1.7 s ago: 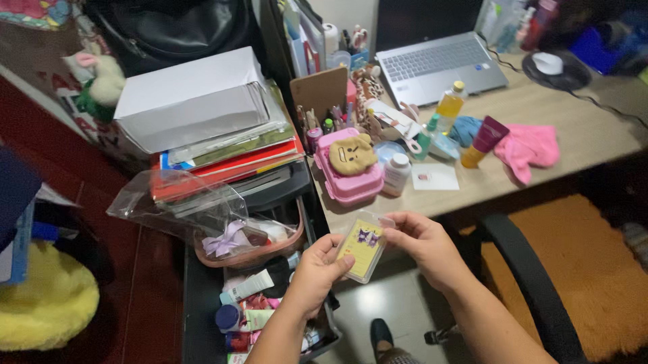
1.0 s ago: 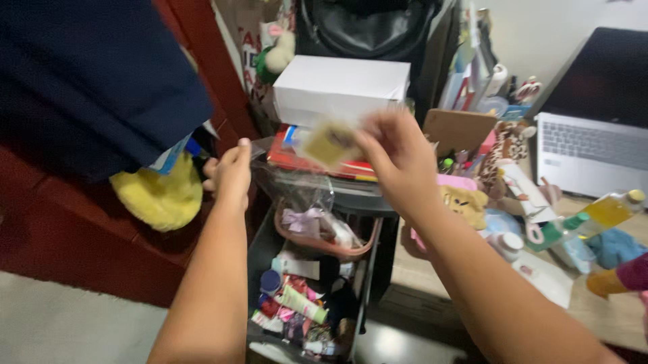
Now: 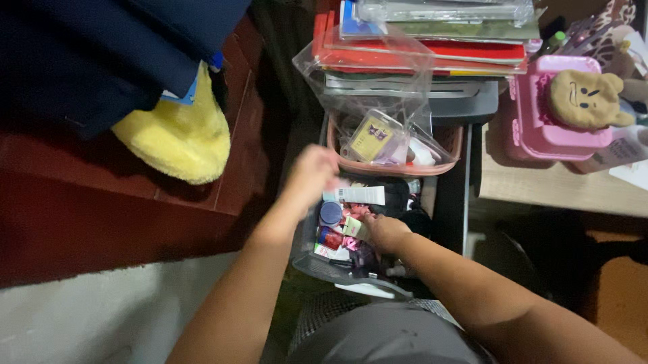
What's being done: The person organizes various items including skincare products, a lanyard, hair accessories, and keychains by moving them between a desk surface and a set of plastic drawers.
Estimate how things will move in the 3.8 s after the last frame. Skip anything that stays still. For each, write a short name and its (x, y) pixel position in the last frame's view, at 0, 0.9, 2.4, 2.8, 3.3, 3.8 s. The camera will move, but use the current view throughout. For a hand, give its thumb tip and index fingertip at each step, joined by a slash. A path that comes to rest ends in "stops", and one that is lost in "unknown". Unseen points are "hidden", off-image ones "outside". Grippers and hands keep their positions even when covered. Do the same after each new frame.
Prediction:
light green tube: (354, 227) (401, 193) outside outside outside outside
white tube with pale blue cap: (356, 195) (373, 192) outside outside stops
small jar with navy lid: (330, 213) hidden hidden outside outside outside
left hand: (330, 168)/(333, 159) (346, 212)/(347, 202) outside outside outside (638, 263)/outside
right hand: (373, 240)/(367, 217) (399, 211)/(401, 192) outside outside outside outside

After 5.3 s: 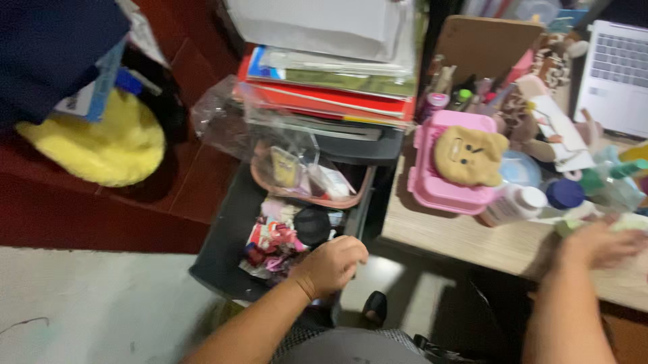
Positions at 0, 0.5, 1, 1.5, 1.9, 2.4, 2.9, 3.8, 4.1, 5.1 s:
pink lanyard: (281, 237) (281, 237) (281, 237) (289, 251) (293, 240) (305, 188) (325, 175) (246, 198) (259, 206) (178, 75)
left hand: (358, 269)/(364, 266) (293, 225)/(294, 206) (289, 251)/(295, 236) (275, 269)/(278, 271) (279, 259)/(287, 224) (289, 225)/(295, 225) (302, 225)/(316, 210) (227, 158)/(230, 195) (250, 179)/(252, 202) (122, 75)/(200, 99)
right hand: (610, 214)/outside (574, 235)/(577, 233) (299, 264)/(299, 242) (294, 259)/(300, 248) (288, 234)/(298, 237) (303, 163)/(299, 165) (280, 115)/(267, 132) (262, 252)/(260, 211) (267, 246)/(268, 231) (206, 18)/(199, 14)

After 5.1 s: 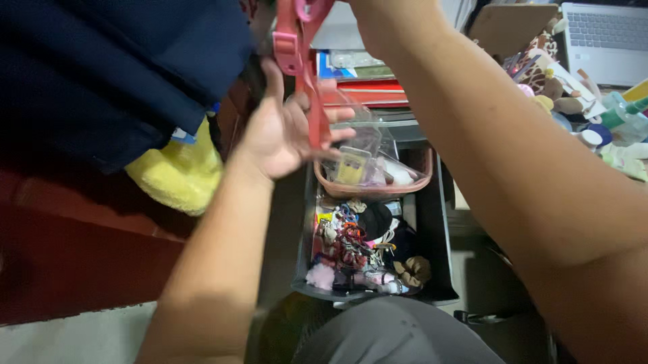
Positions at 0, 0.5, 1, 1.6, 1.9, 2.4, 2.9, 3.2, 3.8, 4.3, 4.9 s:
clear plastic bag: (359, 136) (348, 135) (347, 130) (341, 119) stops
pink lanyard: (304, 61) (316, 112) (340, 159) stops
small yellow tag: (324, 217) (324, 217) (324, 217) (324, 217) (324, 217) (330, 216) (337, 214) (340, 213) (443, 208) (552, 203) (573, 161)
white charm keychain: hidden hidden hidden hidden hidden hidden hidden hidden hidden (400, 220) (347, 219)
left hand: (268, 59)/(328, 81) (299, 76)/(311, 81) (305, 97)/(301, 91) (290, 150)/(290, 139) (312, 216)/(316, 205) (341, 266)/(345, 255) (343, 268)/(348, 255) (345, 274)/(352, 261) (347, 266)/(352, 253) (414, 224)/(419, 211) (344, 208)/(350, 200)
right hand: (340, 4)/(329, 1) (318, 100)/(306, 97) (326, 94)/(322, 68) (336, 246)/(326, 236) (365, 249)/(363, 240) (327, 224)/(326, 209) (359, 229)/(361, 223) (357, 216)/(358, 219) (360, 220)/(362, 215) (550, 199)/(552, 197) (565, 191)/(581, 176)

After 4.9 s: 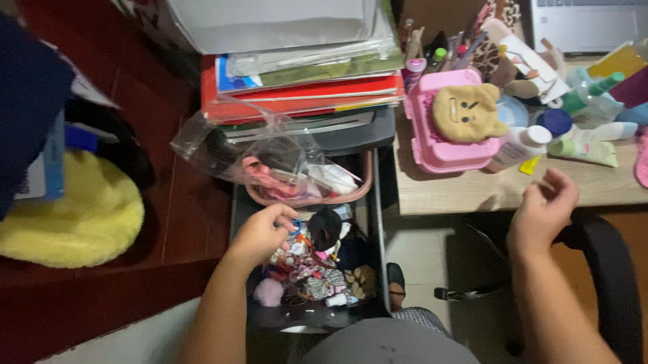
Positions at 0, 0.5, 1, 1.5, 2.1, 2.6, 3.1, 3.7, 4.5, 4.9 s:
clear plastic bag: (248, 150) (248, 150) (248, 150) (248, 150) (234, 146) (253, 146) stops
white charm keychain: (287, 243) (281, 267) (295, 245) (247, 244) (215, 221) (247, 262) (276, 266) hidden hidden (314, 283)
black fabric piece: (325, 227) (325, 227) (326, 223) (293, 219) (286, 184) (282, 159) stops
black cord: hidden hidden hidden hidden hidden hidden (312, 236) (309, 216) (319, 203) (333, 242)
left hand: (281, 231)/(290, 219) (298, 253)/(301, 239) (278, 262)/(292, 254) (220, 194)/(259, 208) (213, 161)/(223, 172) (272, 220)/(272, 231) (316, 260)/(314, 249) (272, 238)/(274, 235) (295, 231)/(293, 231) (325, 253)/(341, 219)
right hand: (527, 190)/(544, 172) (301, 255)/(300, 249) (339, 227)/(344, 214) (314, 222)/(308, 229) (247, 171)/(249, 163) (366, 246)/(366, 239) (311, 254)/(315, 241) (334, 221)/(337, 220) (312, 198)/(315, 203) (331, 191)/(331, 198)

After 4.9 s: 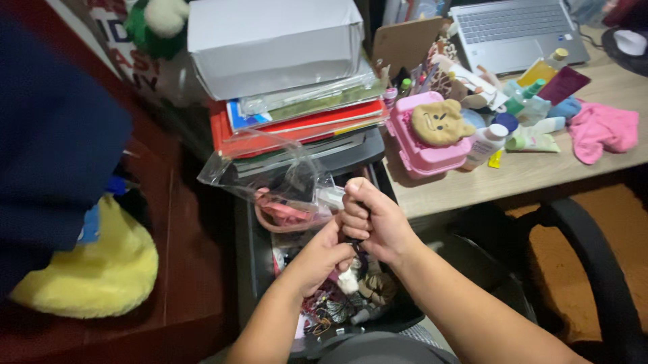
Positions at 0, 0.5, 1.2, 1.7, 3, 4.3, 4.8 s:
white charm keychain: (348, 281) (357, 255) (351, 239) (332, 247) hidden hidden hidden
black cord: (354, 243) (365, 222) (364, 222) (456, 68) (428, 115) stops
white bottle with pink cap: (341, 257) (341, 257) (341, 257) (341, 257) (323, 244) (274, 248) (268, 247)
small bottle with blue cap: hidden hidden hidden hidden hidden (307, 249) (286, 271)
left hand: (352, 250)/(358, 218) (338, 204)/(351, 205) (337, 192)/(347, 185) (322, 212)/(327, 206) (304, 279)/(304, 270) (298, 265)/(296, 249) (299, 279)/(285, 261)
right hand: (354, 186)/(354, 193) (397, 169)/(374, 169) (386, 229)/(374, 219) (467, 67)/(460, 58) (344, 253)/(336, 241) (316, 266)/(311, 246) (355, 242)/(361, 227)

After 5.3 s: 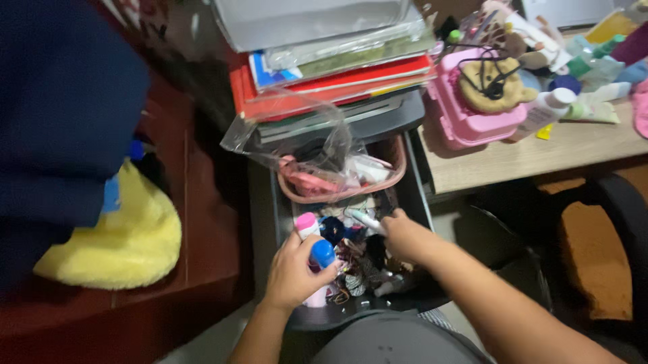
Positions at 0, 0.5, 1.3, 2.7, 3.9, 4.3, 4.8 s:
white charm keychain: hidden hidden hidden hidden (636, 146) (571, 167) (495, 169)
white bottle with pink cap: (308, 229) (410, 151) (572, 154) (586, 115) (585, 128) stops
small bottle with blue cap: (324, 255) (430, 188) (583, 187) (610, 137) hidden (612, 133) (612, 133)
white tube with pale blue cap: (367, 220) (571, 145) (612, 118) (634, 120) (640, 117) stops
left hand: (336, 266)/(323, 247) (448, 201)/(432, 171) (601, 207)/(585, 180) (628, 150)/(614, 125) outside (559, 127)/(581, 102) (453, 195)/(462, 180)
right hand: (388, 240)/(383, 227) (594, 166)/(588, 141) (611, 113)/(624, 98) (607, 129)/(608, 108) outside (568, 160)/(549, 150) (498, 177)/(506, 158)

